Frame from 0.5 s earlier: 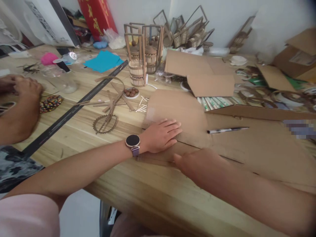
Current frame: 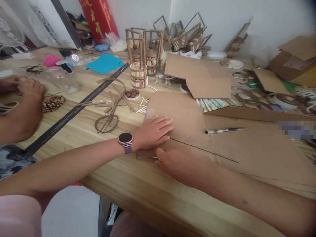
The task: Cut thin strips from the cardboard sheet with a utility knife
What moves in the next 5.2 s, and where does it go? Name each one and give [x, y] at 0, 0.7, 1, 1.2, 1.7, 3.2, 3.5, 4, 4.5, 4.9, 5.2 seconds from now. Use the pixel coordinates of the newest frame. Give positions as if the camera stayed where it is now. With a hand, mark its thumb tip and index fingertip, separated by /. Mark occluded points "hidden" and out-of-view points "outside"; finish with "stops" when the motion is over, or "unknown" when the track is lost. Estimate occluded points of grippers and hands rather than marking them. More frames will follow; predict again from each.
black and yellow utility knife: [158, 159] [143, 154] [141, 154] [141, 153] [165, 159] [147, 156] [137, 154] [164, 158] [193, 162] [214, 134] [243, 123]
right hand: [162, 162]/[165, 162] [163, 158]/[159, 158] [157, 161]/[151, 158] [157, 161]/[151, 159] [174, 161]/[177, 161] [169, 158]/[165, 157] [158, 155]/[158, 156] unknown

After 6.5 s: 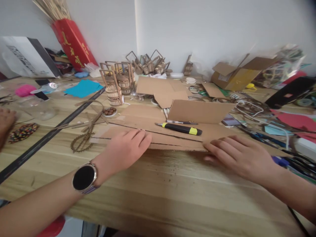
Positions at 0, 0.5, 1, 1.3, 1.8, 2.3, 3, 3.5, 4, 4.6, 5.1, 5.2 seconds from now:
large brown cardboard sheet: [170, 130] [167, 125] [165, 126] [165, 126] [165, 128] [161, 132] [159, 132] [161, 132] [159, 135] [158, 140] stops
black and yellow utility knife: [180, 128] [180, 128] [180, 128] [180, 128] [180, 128] [180, 128] [180, 128] [180, 128] [180, 128] [162, 127] [168, 131] [169, 132]
left hand: [141, 141]/[149, 136] [135, 128]/[138, 128] [144, 138]/[142, 130] [140, 137]/[141, 131] [137, 143]/[141, 136] [151, 154]/[158, 148] [149, 151]/[156, 146] [147, 151]/[156, 146] [148, 167]/[158, 161] [147, 174]/[157, 166] stops
right hand: [211, 153]/[205, 147] [235, 135]/[207, 130] [226, 137]/[209, 135] [209, 152]/[204, 136] [213, 149]/[197, 139] [206, 165]/[195, 149] [252, 169]/[238, 150] [169, 222]/[158, 181] [209, 171]/[211, 176] [173, 130]/[171, 128] [173, 134]/[172, 134] [174, 136]/[172, 136]

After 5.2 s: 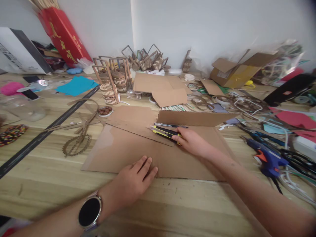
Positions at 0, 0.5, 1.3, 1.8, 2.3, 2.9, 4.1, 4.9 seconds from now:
black and yellow utility knife: [168, 134] [216, 149] [225, 153] [224, 162] [225, 161] [222, 163] [295, 201] [294, 207]
left hand: [145, 177]/[155, 169] [143, 177]/[154, 169] [146, 178]/[153, 169] [146, 178]/[154, 169] [146, 177]/[154, 169] [145, 177]/[154, 169] [188, 190]/[193, 167] [190, 183]/[201, 177]
right hand: [173, 136]/[171, 137] [221, 158]/[209, 159] [223, 154]/[213, 157] [217, 156]/[210, 163] [220, 160]/[213, 167] [218, 159]/[206, 164] [290, 206]/[276, 188] [289, 212]/[271, 190]

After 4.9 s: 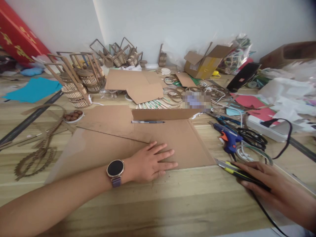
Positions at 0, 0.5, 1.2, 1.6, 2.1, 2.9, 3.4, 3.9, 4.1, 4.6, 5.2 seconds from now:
black and yellow utility knife: [242, 174] [242, 177] [238, 180] [236, 179] [232, 172] [234, 169] [234, 170] [235, 176] [234, 178] [229, 179] [228, 176]
left hand: [166, 174]/[177, 166] [166, 172]/[176, 164] [166, 171]/[177, 164] [168, 169]/[178, 162] [162, 163]/[171, 154] [163, 162]/[171, 156] [157, 168]/[167, 160] [157, 167]/[167, 160] [157, 166]/[167, 160] [158, 166]/[168, 159] [161, 164]/[170, 157]
right hand: [242, 178]/[231, 163] [241, 181]/[230, 166] [237, 185]/[229, 169] [236, 184]/[230, 169] [229, 173]/[225, 163] [238, 177]/[227, 161] [237, 175]/[225, 161] [241, 183]/[227, 166] [239, 187]/[227, 168] [231, 186]/[224, 170] [229, 185]/[223, 168]

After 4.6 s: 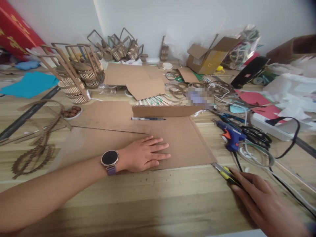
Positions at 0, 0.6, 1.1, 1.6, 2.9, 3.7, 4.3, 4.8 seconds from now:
black and yellow utility knife: [231, 178] [230, 175] [230, 176] [228, 176] [236, 170] [233, 175] [230, 178] [227, 178]
left hand: [159, 164]/[169, 157] [162, 163]/[171, 155] [163, 161]/[172, 153] [164, 161]/[172, 153] [165, 174]/[172, 152] stops
right hand: [233, 185]/[226, 168] [230, 184]/[225, 167] [233, 186]/[227, 168] [232, 185]/[228, 168] [242, 179]/[233, 164] [236, 184]/[229, 167] [235, 188]/[228, 171] [228, 186]/[224, 170]

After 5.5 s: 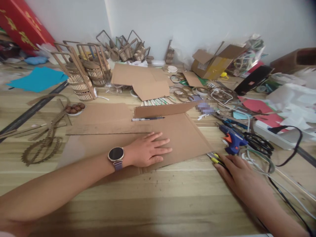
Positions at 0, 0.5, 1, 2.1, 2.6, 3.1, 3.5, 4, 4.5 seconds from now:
black and yellow utility knife: [219, 163] [219, 163] [214, 165] [204, 161] [201, 164] [201, 170] [198, 166] [195, 173] [198, 176]
right hand: [217, 165]/[216, 156] [219, 168]/[217, 160] [214, 172]/[213, 162] [204, 164]/[206, 156] [200, 166]/[199, 158] [199, 172]/[198, 162] [196, 169]/[195, 160] [193, 176]/[192, 165] [196, 182]/[194, 169]

